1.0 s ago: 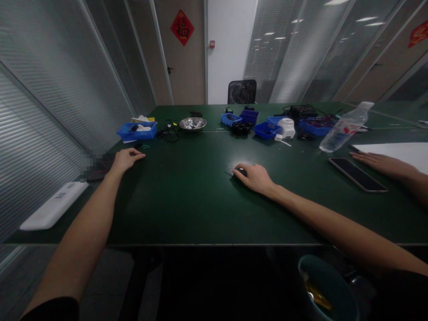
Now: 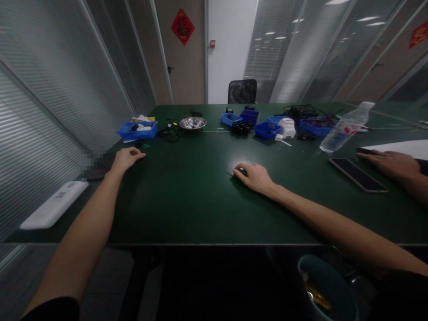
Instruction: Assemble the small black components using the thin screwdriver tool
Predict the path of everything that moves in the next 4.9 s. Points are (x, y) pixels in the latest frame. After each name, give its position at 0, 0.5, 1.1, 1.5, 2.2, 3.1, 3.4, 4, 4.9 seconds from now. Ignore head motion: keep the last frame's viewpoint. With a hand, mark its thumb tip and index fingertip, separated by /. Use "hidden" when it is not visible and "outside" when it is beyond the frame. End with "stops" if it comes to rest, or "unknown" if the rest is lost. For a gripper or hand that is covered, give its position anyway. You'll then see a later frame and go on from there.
thin black-handled screwdriver: (239, 171) (239, 171) (238, 174) (236, 183) (234, 187) (231, 188) (230, 187) (231, 183) (234, 180)
small black plastic component: (141, 158) (141, 156) (209, 188) (210, 188) (210, 187) (212, 188) (212, 188) (210, 187) (192, 178)
left hand: (145, 155)/(140, 156) (145, 157)/(141, 156) (211, 191)/(210, 190) (213, 194)/(215, 191) (214, 194)/(215, 190) (215, 193)/(215, 190) (215, 193)/(216, 189) (214, 194)/(214, 189) (195, 183)/(194, 179)
right hand: (234, 171)/(236, 170) (234, 171)/(236, 170) (232, 176)/(233, 173) (231, 187)/(229, 182) (230, 192)/(227, 187) (225, 193)/(223, 188) (225, 192)/(222, 188) (226, 185)/(224, 182) (229, 182)/(226, 180)

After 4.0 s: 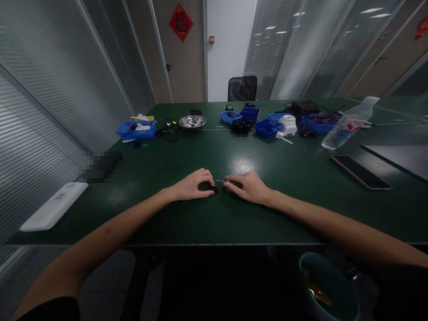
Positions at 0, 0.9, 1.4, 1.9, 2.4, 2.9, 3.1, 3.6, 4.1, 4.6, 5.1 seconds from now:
small black plastic component: (209, 187) (191, 178) (198, 187) (154, 158) (142, 155) stops
left hand: (214, 195)/(214, 190) (194, 183)/(193, 179) (201, 192)/(200, 188) (161, 162)/(158, 159) (146, 157)/(144, 154) (151, 156)/(151, 157) (140, 148)/(139, 147) (140, 154)/(139, 150) (139, 153)/(139, 150) (141, 152)/(140, 150) (144, 153)/(142, 152)

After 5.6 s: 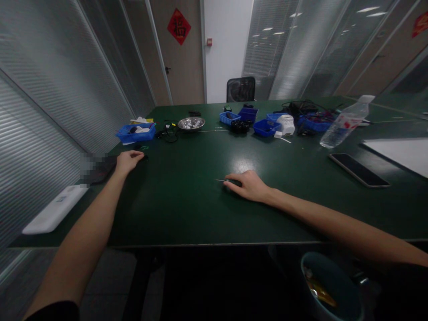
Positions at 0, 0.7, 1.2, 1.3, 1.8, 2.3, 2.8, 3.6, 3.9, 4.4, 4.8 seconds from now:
small black plastic component: (142, 158) (142, 158) (143, 158) (143, 158) (143, 158) (143, 158) (143, 158) (143, 157) (144, 156) (156, 153) (208, 182)
left hand: (143, 156)/(142, 155) (143, 158)/(142, 156) (143, 158)/(142, 156) (143, 158)/(142, 156) (144, 158)/(143, 157) (144, 157)/(144, 155) (144, 157)/(144, 156) (144, 157)/(144, 156) (145, 157)/(144, 155) (159, 154)/(160, 151) (211, 184)/(215, 176)

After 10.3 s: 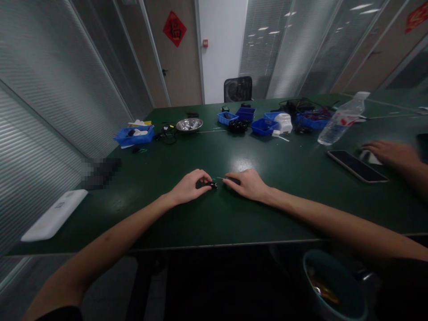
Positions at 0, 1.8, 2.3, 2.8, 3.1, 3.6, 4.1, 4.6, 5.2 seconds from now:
small black plastic component: (209, 185) (134, 160) stops
left hand: (211, 189)/(212, 183) (136, 162)/(135, 160) (134, 162)/(134, 159) (133, 162)/(134, 158) (133, 162)/(135, 160) (131, 160)/(134, 158) (131, 160)/(132, 156) (132, 160)/(134, 157) (133, 160)/(136, 157)

